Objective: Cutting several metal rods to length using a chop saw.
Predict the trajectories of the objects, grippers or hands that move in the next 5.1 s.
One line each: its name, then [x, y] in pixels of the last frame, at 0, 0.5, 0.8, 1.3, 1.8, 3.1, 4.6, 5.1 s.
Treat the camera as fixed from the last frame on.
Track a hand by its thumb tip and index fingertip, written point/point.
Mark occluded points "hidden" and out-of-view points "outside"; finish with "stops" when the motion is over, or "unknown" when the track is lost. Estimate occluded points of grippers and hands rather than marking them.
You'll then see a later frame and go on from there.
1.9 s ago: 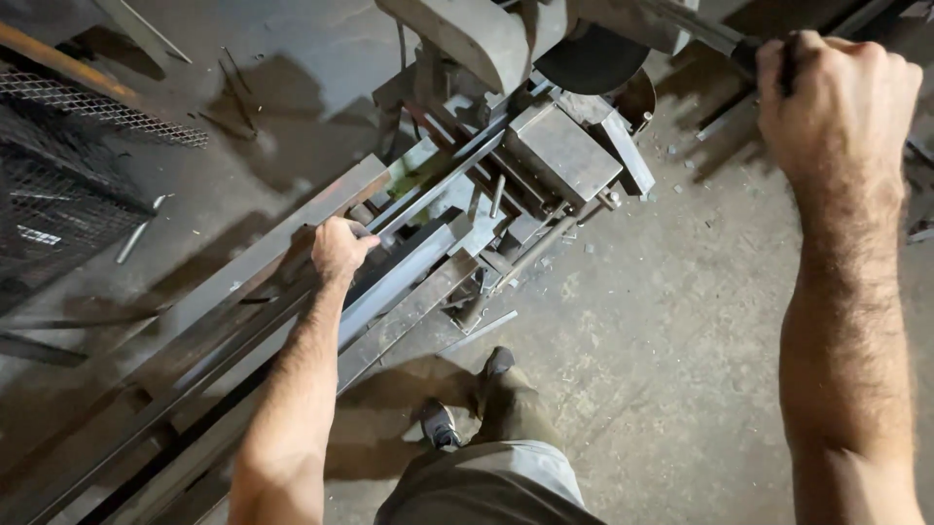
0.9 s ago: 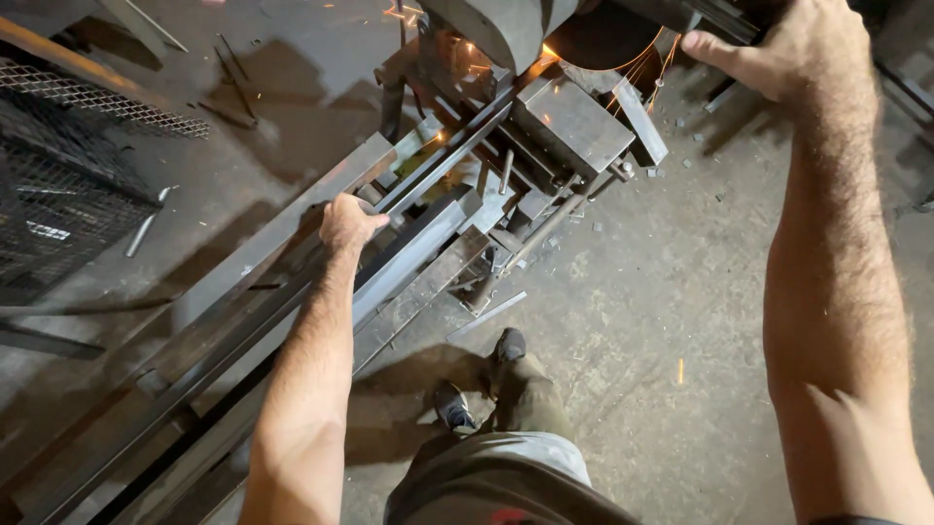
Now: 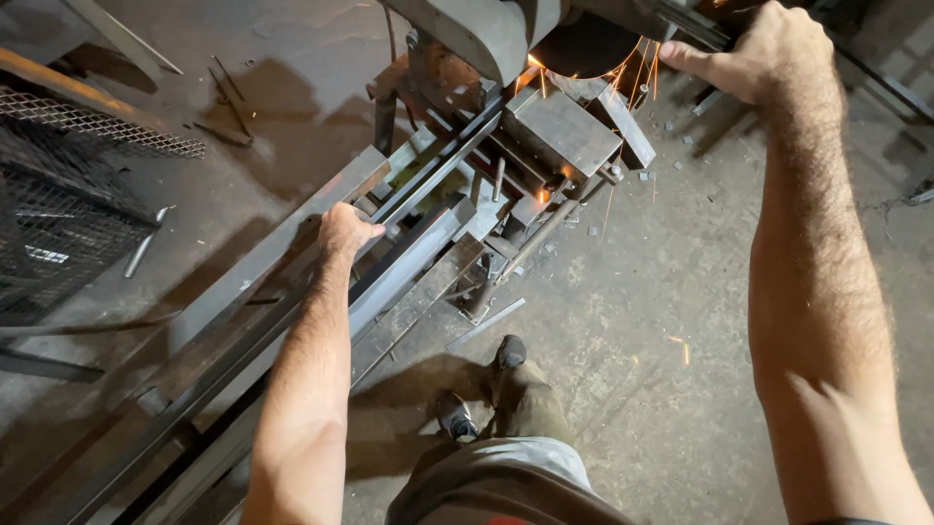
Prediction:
right hand: [665, 67]/[738, 24] [668, 64]/[749, 27] [664, 67]/[735, 33] [665, 69]/[739, 11] [664, 75]/[741, 28] [666, 80]/[743, 57] [669, 88]/[738, 62] [664, 86]/[732, 56]

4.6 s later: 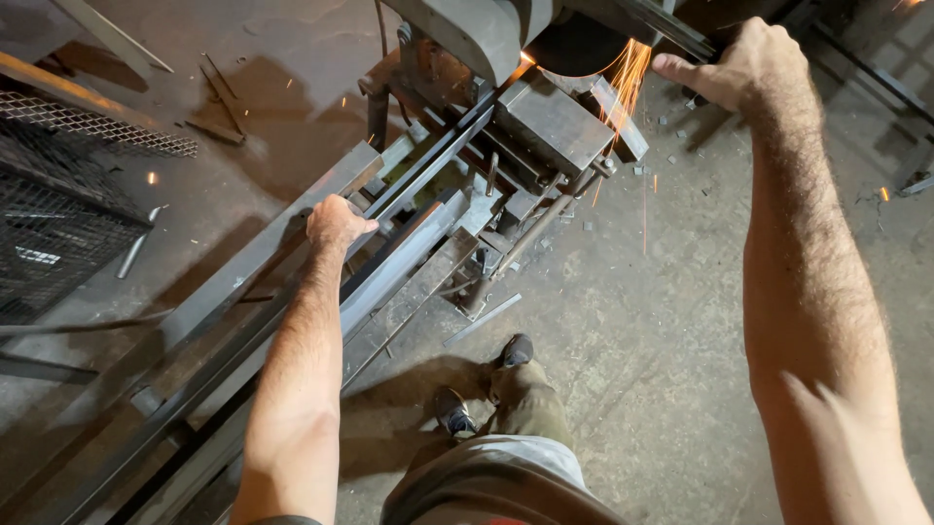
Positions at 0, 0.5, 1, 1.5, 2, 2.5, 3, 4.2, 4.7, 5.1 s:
right hand: [664, 78]/[732, 50] [658, 76]/[726, 44] [661, 81]/[727, 72] [653, 84]/[718, 72] [662, 88]/[735, 80] [663, 85]/[729, 76] [661, 105]/[712, 69] [661, 121]/[707, 62] [661, 124]/[716, 81] [661, 124]/[722, 79]

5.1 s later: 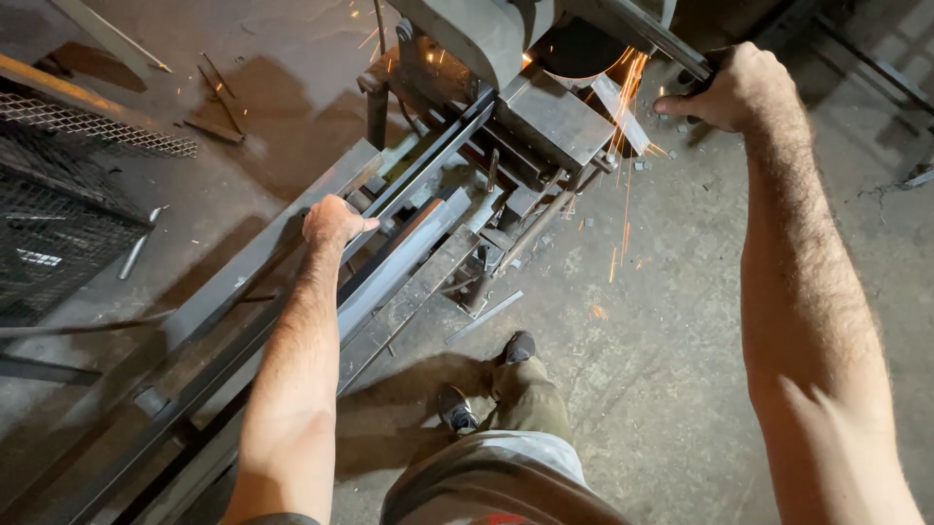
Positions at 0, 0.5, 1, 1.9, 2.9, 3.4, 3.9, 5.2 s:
chop saw head with cutting disc and lever handle: [546, 28] [545, 32] [546, 34] [544, 37] [544, 39] [546, 45] stops
right hand: [660, 117]/[722, 70] [662, 120]/[720, 75] [662, 126]/[713, 78] [660, 130]/[722, 94] [659, 136]/[701, 110] [660, 138]/[704, 112] [660, 139]/[703, 111] [656, 146]/[697, 114]

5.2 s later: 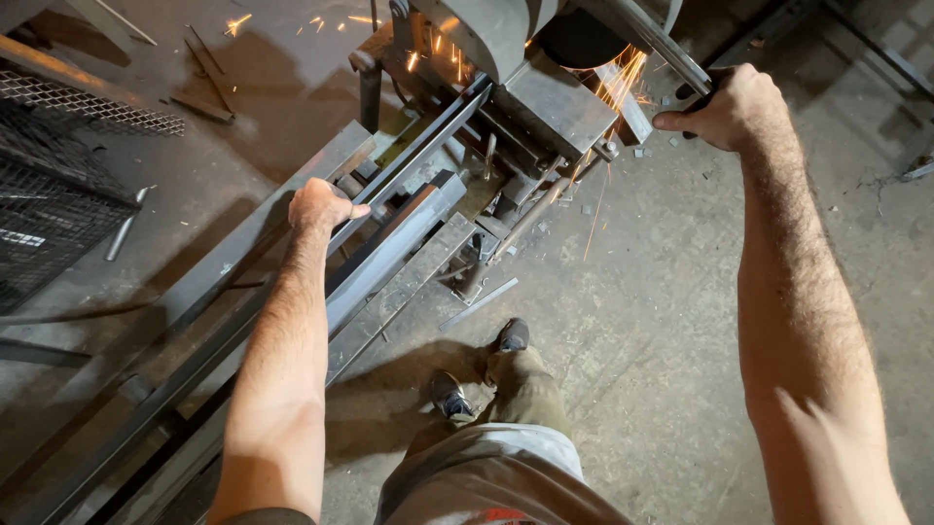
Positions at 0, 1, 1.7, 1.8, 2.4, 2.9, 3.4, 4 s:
chop saw head with cutting disc and lever handle: [544, 25] [544, 11] outside outside outside outside hidden hidden
long dark steel angle bar: [273, 287] [275, 291] [277, 270] [276, 262] [309, 251] [254, 303] [207, 347] [144, 344]
left hand: [367, 214]/[339, 203] [368, 215]/[338, 204] [364, 230]/[343, 223] [365, 232]/[344, 228] [326, 291]/[295, 281] [214, 432]/[172, 414] [180, 467]/[139, 455] [99, 498]/[35, 482]
right hand: [657, 130]/[701, 98] [661, 137]/[708, 113] [653, 142]/[693, 123] [663, 123]/[699, 119] unknown

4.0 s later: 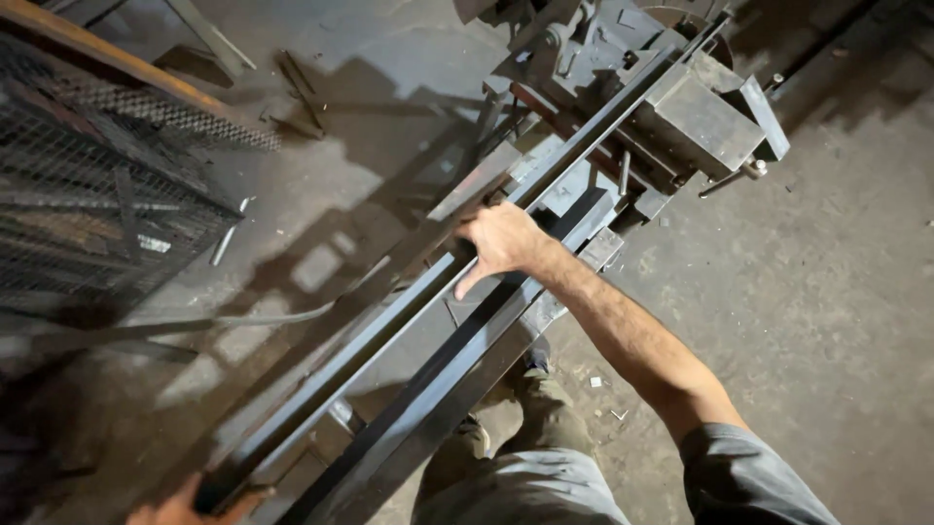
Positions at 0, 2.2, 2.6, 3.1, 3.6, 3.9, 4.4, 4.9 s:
long dark steel angle bar: [409, 306] outside outside outside outside outside hidden hidden
long blue-grey steel angle bar: [430, 379] [430, 379] [430, 379] [430, 379] [430, 379] [430, 379] [430, 379] outside
left hand: [252, 485]/[196, 467] [710, 520]/[689, 512] outside outside outside outside outside outside

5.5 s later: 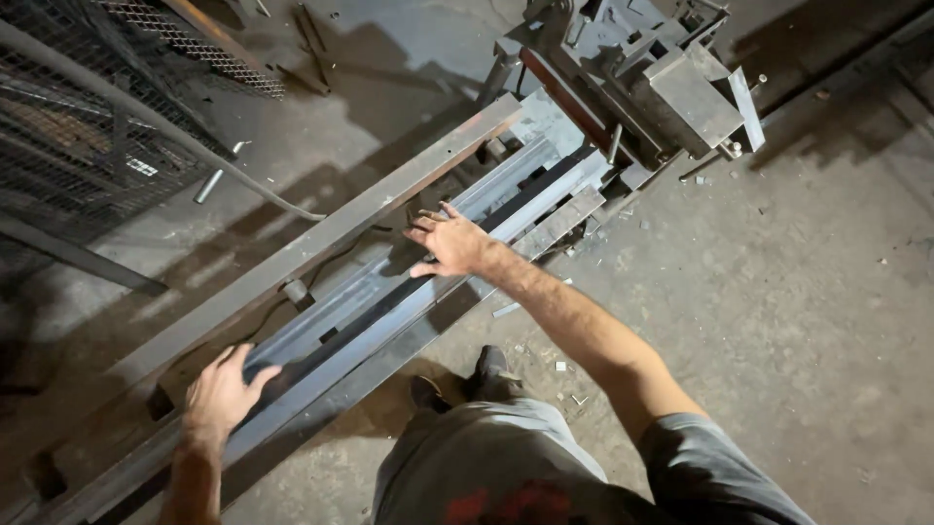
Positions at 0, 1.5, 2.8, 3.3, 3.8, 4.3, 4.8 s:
chop saw head with cutting disc and lever handle: hidden outside hidden outside outside [679, 14] [674, 28]
long blue-grey steel angle bar: [328, 309] [446, 238] [446, 213] [441, 225] [431, 216] stops
left hand: [279, 369]/[250, 345] [411, 256]/[402, 261] [504, 196]/[496, 157] stops
right hand: [416, 280]/[407, 235] [546, 149]/[545, 143] unknown

